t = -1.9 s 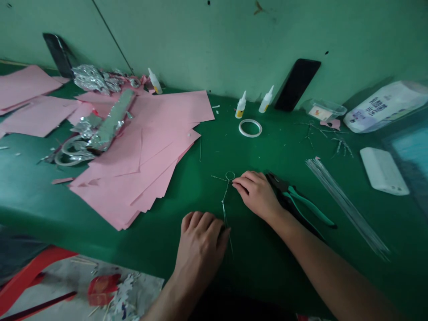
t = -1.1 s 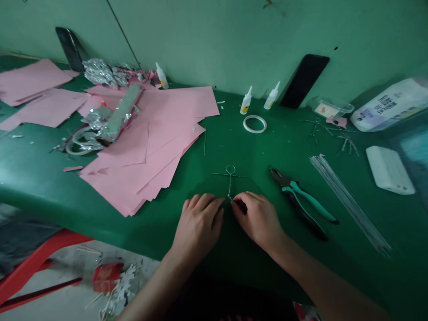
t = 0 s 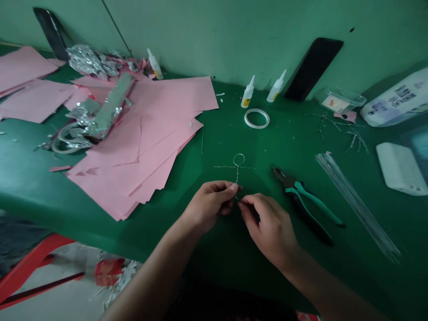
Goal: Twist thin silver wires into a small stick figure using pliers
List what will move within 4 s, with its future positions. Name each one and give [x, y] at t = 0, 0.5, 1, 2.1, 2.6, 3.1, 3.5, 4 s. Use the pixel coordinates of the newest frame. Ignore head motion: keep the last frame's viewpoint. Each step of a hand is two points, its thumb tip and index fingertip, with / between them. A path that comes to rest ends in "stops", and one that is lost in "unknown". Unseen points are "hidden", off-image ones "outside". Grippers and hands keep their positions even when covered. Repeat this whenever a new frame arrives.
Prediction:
silver wire stick figure: [237, 182] [235, 182] [228, 177] [234, 183] [238, 185] stops
left hand: [242, 185]/[240, 194] [238, 187]/[238, 194] [235, 181]/[235, 186] [241, 186]/[240, 192] [237, 188]/[238, 194] [240, 214]/[235, 208] [239, 217]/[235, 226] [234, 213]/[232, 228]
right hand: [242, 204]/[240, 205] [240, 209]/[236, 207] [236, 213]/[234, 207] [229, 210]/[232, 217] [237, 211]/[235, 201] [247, 197]/[247, 195] [243, 200]/[243, 203] [241, 202]/[242, 203]

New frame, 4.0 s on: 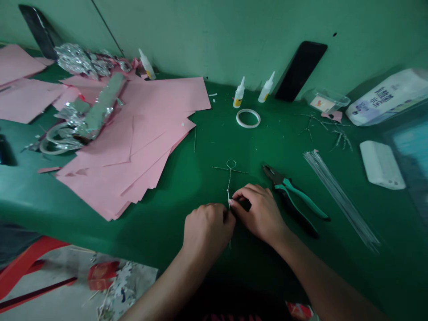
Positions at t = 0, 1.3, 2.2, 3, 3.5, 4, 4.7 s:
silver wire stick figure: [229, 186] [226, 185] [243, 179] [297, 53] [292, 59] [305, 49] [271, 60]
left hand: [225, 210]/[223, 225] [220, 209]/[218, 222] [248, 183]/[242, 188] [321, 57]/[310, 75] [318, 62]/[294, 82] [336, 28]/[331, 52] outside/[277, 73]
right hand: [232, 200]/[233, 200] [233, 201]/[233, 200] [248, 197]/[249, 202] [312, 84]/[304, 110] [299, 91]/[296, 115] [316, 82]/[315, 104] [281, 101]/[279, 118]

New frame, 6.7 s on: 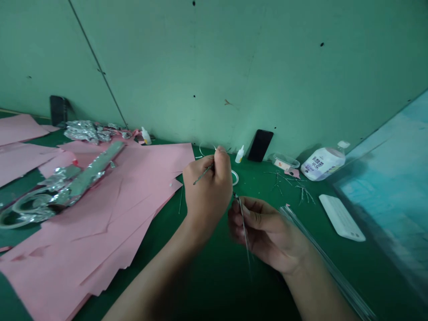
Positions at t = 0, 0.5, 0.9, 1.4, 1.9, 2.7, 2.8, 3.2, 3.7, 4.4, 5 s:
silver wire stick figure: [226, 183] [225, 185] [226, 185] [224, 183] [230, 187] [229, 188] [230, 188] [231, 188] [223, 229] [217, 238] [218, 240]
left hand: [221, 148]/[224, 186] [222, 153]/[215, 185] [221, 152]/[216, 184] [220, 148]/[220, 185] [233, 144]/[227, 183] [240, 148]/[229, 188] [240, 150]/[230, 188] [238, 150]/[231, 184] [225, 214]/[219, 233] [218, 304]/[224, 299] [221, 302]/[227, 290]
right hand: [240, 209]/[238, 213] [245, 217]/[239, 216] [234, 208]/[233, 219] [228, 211]/[227, 217] [232, 210]/[233, 217] [232, 215]/[233, 217] [233, 213]/[234, 216] [238, 207]/[237, 210] [222, 237]/[222, 240] [218, 260]/[219, 246] [226, 260]/[218, 250]

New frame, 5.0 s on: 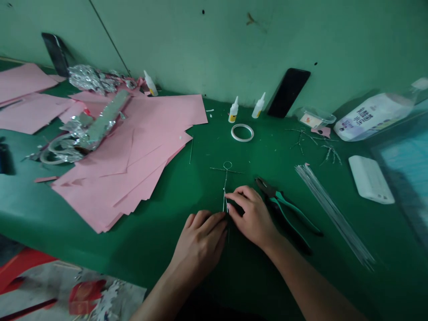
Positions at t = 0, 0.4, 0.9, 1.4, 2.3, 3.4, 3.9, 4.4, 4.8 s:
left hand: [224, 230]/[230, 223] [224, 230]/[230, 221] [228, 237]/[234, 223] [230, 238]/[235, 224] [224, 197]/[229, 195] [223, 190]/[223, 197] [221, 189]/[221, 196] [221, 188]/[220, 194] [223, 191]/[223, 189]
right hand: [231, 202]/[224, 195] [236, 198]/[229, 191] [230, 199]/[230, 192] [232, 199]/[233, 200] [233, 199]/[230, 198] [228, 210]/[232, 213] stops

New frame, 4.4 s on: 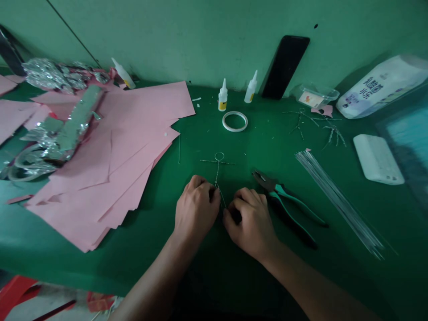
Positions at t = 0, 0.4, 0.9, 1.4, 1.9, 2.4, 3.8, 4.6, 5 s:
left hand: [215, 188]/[215, 195] [218, 191]/[218, 189] [217, 194]/[219, 186] [216, 194]/[217, 182] [216, 195]/[218, 180] [219, 198]/[220, 178] [213, 197]/[221, 179] [205, 176]/[208, 167] [192, 166]/[196, 164]
right hand: [227, 209]/[230, 216] [228, 210]/[231, 217] [223, 214]/[227, 218] [223, 211]/[222, 203] [223, 211]/[222, 202] [223, 212]/[222, 200] [225, 199]/[227, 206] unknown

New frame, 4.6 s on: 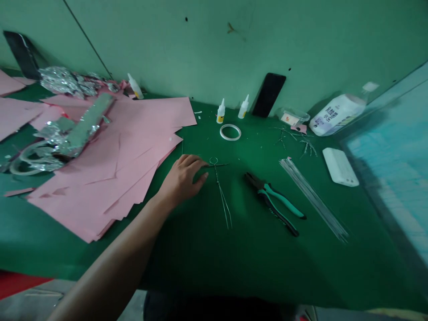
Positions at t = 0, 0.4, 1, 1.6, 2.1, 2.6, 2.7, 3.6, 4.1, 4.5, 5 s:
silver wire stick figure: [217, 179] [216, 178] [226, 173] [258, 64] [245, 44] [248, 39] [248, 32] [253, 52] stops
left hand: [206, 174]/[208, 167] [196, 165]/[199, 164] [229, 160]/[234, 176] [273, 43]/[271, 65] [253, 25]/[258, 29] [253, 26]/[260, 20] [257, 21]/[260, 18] [258, 30]/[268, 27] [258, 31]/[267, 28] [259, 27]/[258, 34] [258, 28]/[263, 39]

